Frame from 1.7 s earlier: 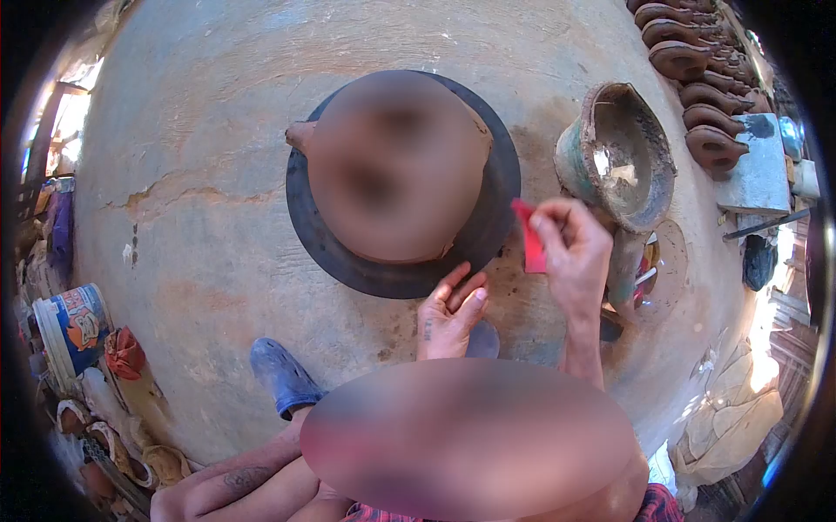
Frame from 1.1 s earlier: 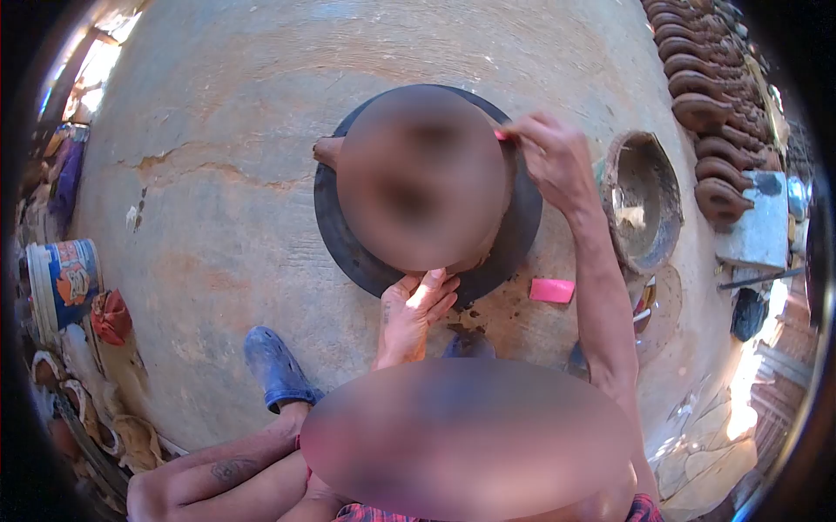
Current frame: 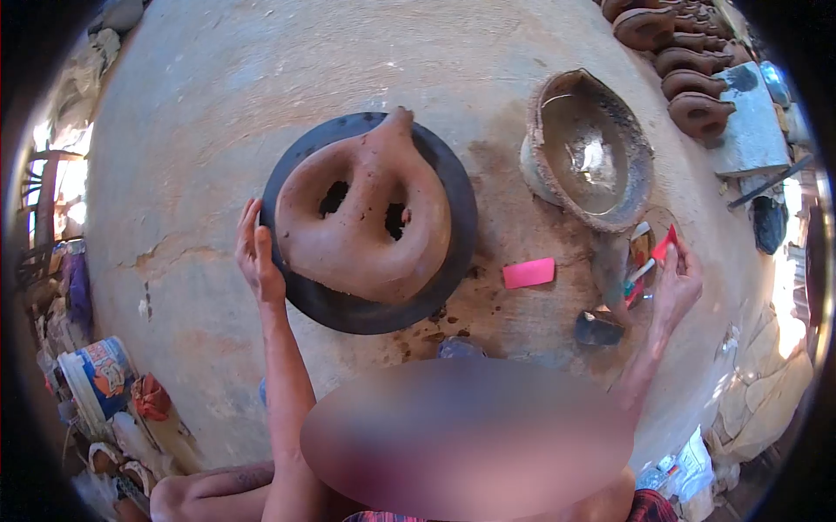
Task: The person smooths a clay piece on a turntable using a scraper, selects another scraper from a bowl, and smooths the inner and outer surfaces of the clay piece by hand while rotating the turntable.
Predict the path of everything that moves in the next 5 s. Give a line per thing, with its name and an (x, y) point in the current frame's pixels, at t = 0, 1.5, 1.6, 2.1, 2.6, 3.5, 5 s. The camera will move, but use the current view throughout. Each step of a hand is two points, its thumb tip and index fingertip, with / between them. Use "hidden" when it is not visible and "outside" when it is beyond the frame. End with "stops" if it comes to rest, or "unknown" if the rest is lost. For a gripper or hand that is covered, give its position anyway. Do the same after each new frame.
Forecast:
small red scraper: (666, 244) (458, 157) (453, 145) (453, 188) (473, 184) (421, 275) (405, 255)
left hand: (262, 223)/(257, 201) (278, 205)/(277, 174) (280, 205)/(279, 173) (279, 203)/(278, 171) (280, 203)/(279, 171) (276, 241)/(274, 224) (293, 283)/(276, 274)
right hand: (670, 243)/(671, 231) (461, 153)/(454, 144) (462, 145)/(455, 135) (461, 175)/(448, 170) (473, 171)/(474, 162) (444, 291)/(427, 266) (432, 263)/(418, 250)

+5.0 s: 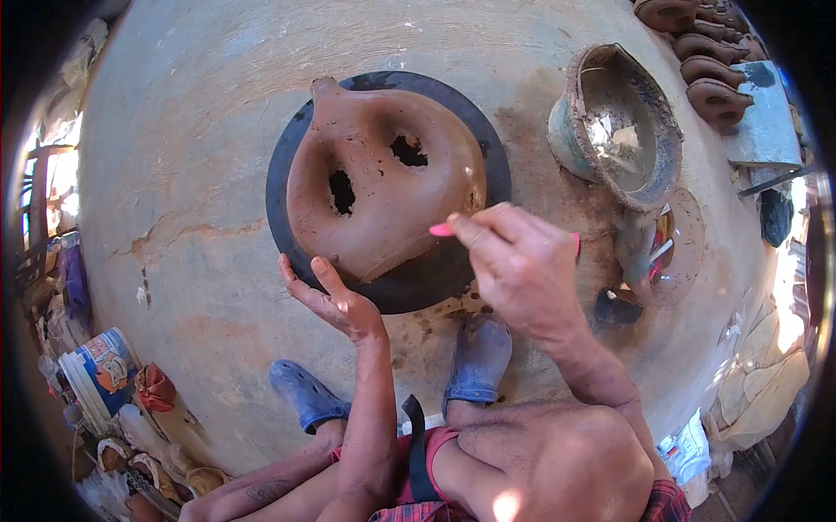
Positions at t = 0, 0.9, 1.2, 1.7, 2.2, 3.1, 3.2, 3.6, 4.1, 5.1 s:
clay vessel with two holes: (381, 177) (380, 178) (377, 178) (365, 174) (366, 178) (364, 194) (365, 196) (370, 200) (375, 198) (379, 194)
small red scraper: (443, 230) (505, 191) (465, 170) (444, 132) (443, 157) (492, 182) (476, 160) (465, 213) (450, 149) (458, 223)
left hand: (308, 263)/(285, 252) (308, 255)/(283, 243) (333, 265)/(296, 266) (304, 261)/(303, 257) (294, 271)/(300, 258) (307, 300)/(325, 289) (285, 305)/(300, 284) (344, 298)/(355, 275) (380, 295)/(367, 277) (417, 290)/(386, 282)
right hand: (473, 239)/(458, 224) (517, 202)/(514, 180) (486, 188)/(478, 167) (466, 146)/(445, 132) (467, 176)/(451, 157) (499, 195)/(492, 176) (497, 170)/(489, 150) (475, 235)/(468, 213) (476, 160)/(461, 144) (479, 238)/(470, 221)

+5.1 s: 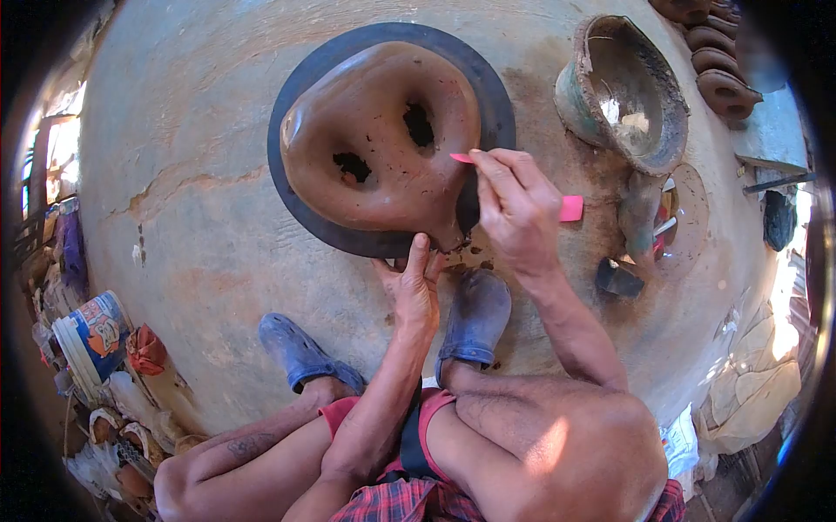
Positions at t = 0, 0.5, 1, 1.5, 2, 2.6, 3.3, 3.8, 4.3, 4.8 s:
clay vessel with two holes: (383, 138) (384, 139) (383, 139) (383, 139) (383, 138) (383, 138) (384, 138) (384, 139) (369, 138) (365, 142)
small red scraper: (462, 158) (455, 235) (456, 254) (452, 239) (496, 108) (447, 228) (462, 136) (482, 261) (442, 57) (459, 184)
left hand: (417, 234)/(384, 230) (411, 234)/(385, 228) (367, 248)/(403, 224) (361, 253)/(399, 221) (300, 228)/(322, 207) (296, 219)/(315, 192) (311, 216)/(314, 202) (306, 212)/(309, 198) (292, 193)/(297, 180) (298, 194)/(301, 179)
right hand: (484, 175)/(475, 155) (482, 256)/(463, 232) (482, 271)/(463, 251) (470, 262)/(460, 242) (506, 115)/(497, 92) (465, 240)/(454, 230) (483, 157)/(467, 137) (499, 252)/(490, 251) (460, 60)/(442, 48) (472, 205)/(466, 188)

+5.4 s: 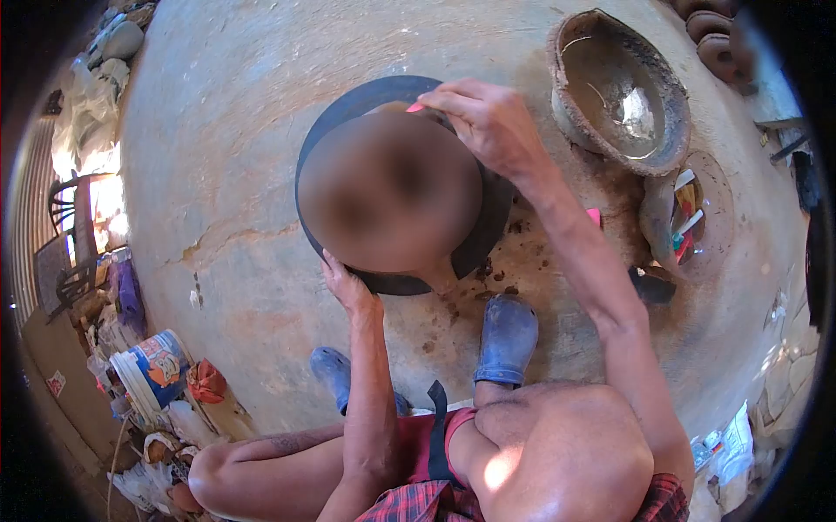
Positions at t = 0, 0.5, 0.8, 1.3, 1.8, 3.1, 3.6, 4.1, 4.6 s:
clay vessel with two holes: (389, 191) (395, 190) (397, 187) (409, 183) (409, 178) (394, 171) (391, 171) (384, 171) (367, 172)
small red scraper: (415, 107) (462, 206) (466, 271) (518, 198) (464, 175) hidden hidden (456, 236) (564, 270)
left hand: (324, 247)/(329, 233) (335, 260)/(340, 250) (339, 261)/(341, 250) (324, 270)/(343, 244) (324, 248)/(335, 235) (435, 276)/(455, 265) (367, 274)/(380, 256) (367, 275)/(388, 249) (324, 253)/(338, 240)
right hand: (450, 107)/(424, 99) (478, 220)/(464, 204) (489, 277)/(472, 271) (531, 195)/(526, 177) (484, 186)/(464, 171) (449, 191)/(435, 173) (430, 208)/(423, 200) (468, 258)/(468, 253) (671, 250)/(674, 249)

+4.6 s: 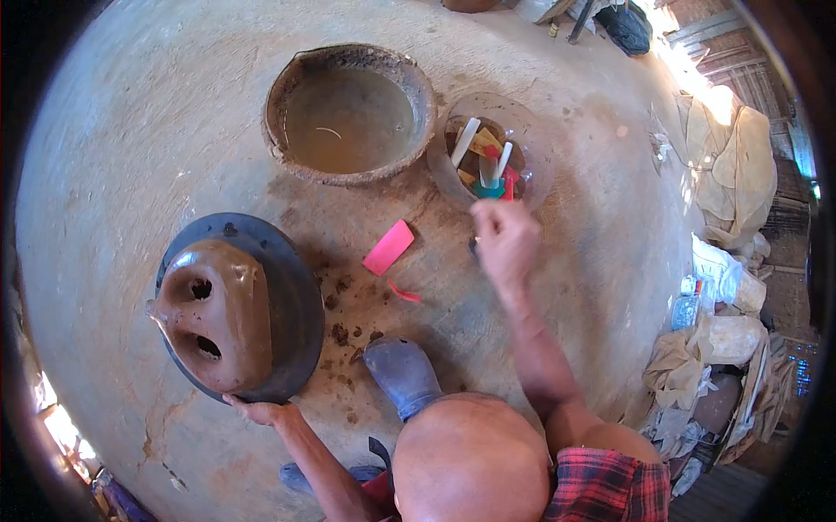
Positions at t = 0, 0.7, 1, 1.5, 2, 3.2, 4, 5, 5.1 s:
dark round turntable: (240, 309) (234, 314) (233, 319) (228, 324) (227, 326) (232, 328) (250, 308) stops
clay vessel with two holes: (213, 315) (206, 324) (203, 330) (198, 335) (197, 337) (199, 338) (235, 310) stops
white curved scraper: hidden hidden hidden hidden hidden hidden (529, 173) (502, 171) (506, 172)
green scraper: (489, 191) (489, 191) (489, 191) (498, 167) (490, 131) (469, 130) stops
left hand: (221, 396)/(229, 379) (219, 396)/(219, 380) (220, 394)/(218, 382) (220, 386)/(217, 377) (222, 388)/(218, 379) (229, 397)/(225, 387) (214, 396)/(217, 377) (181, 365)/(191, 346) (182, 364)/(192, 345)
right hand: (474, 209)/(479, 205) (521, 151)/(525, 151) (503, 193)/(512, 185) (492, 157)/(503, 160) (485, 181)/(483, 161) (517, 180)/(518, 182) (530, 162)/(537, 161) (499, 175)/(497, 169) (498, 167)/(495, 163)

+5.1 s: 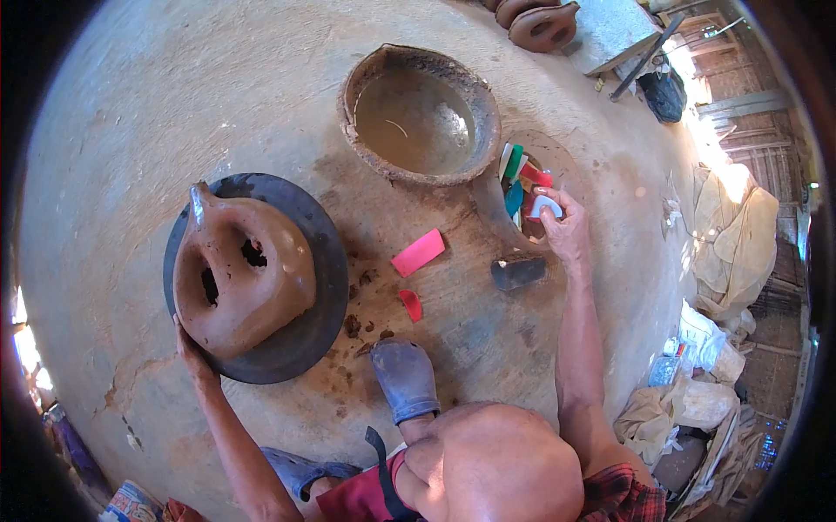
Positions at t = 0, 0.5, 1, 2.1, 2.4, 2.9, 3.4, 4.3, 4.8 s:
clay vessel with two holes: (240, 273) (246, 261) (254, 273) (254, 277) (252, 276) (252, 271) (253, 264) (256, 273) (262, 268)
white curved scraper: (546, 207) (549, 192) (477, 158) (270, 220) (295, 276) (257, 227) (227, 306) hidden hidden
left hand: (176, 319)/(190, 302) (173, 308)/(188, 298) (168, 272)/(182, 276) (172, 298)/(186, 295) (178, 323)/(192, 311) (188, 339)/(202, 325) (168, 294)/(180, 298) (180, 319)/(189, 318) (178, 316)/(188, 314)
right hand: (540, 202)/(538, 197) (548, 199)/(555, 197) (489, 171)/(481, 153) (291, 206)/(268, 211) (314, 279)/(296, 269) (281, 220)/(255, 220) (247, 292)/(220, 305) (313, 318)/(291, 323) (332, 312)/(315, 319)

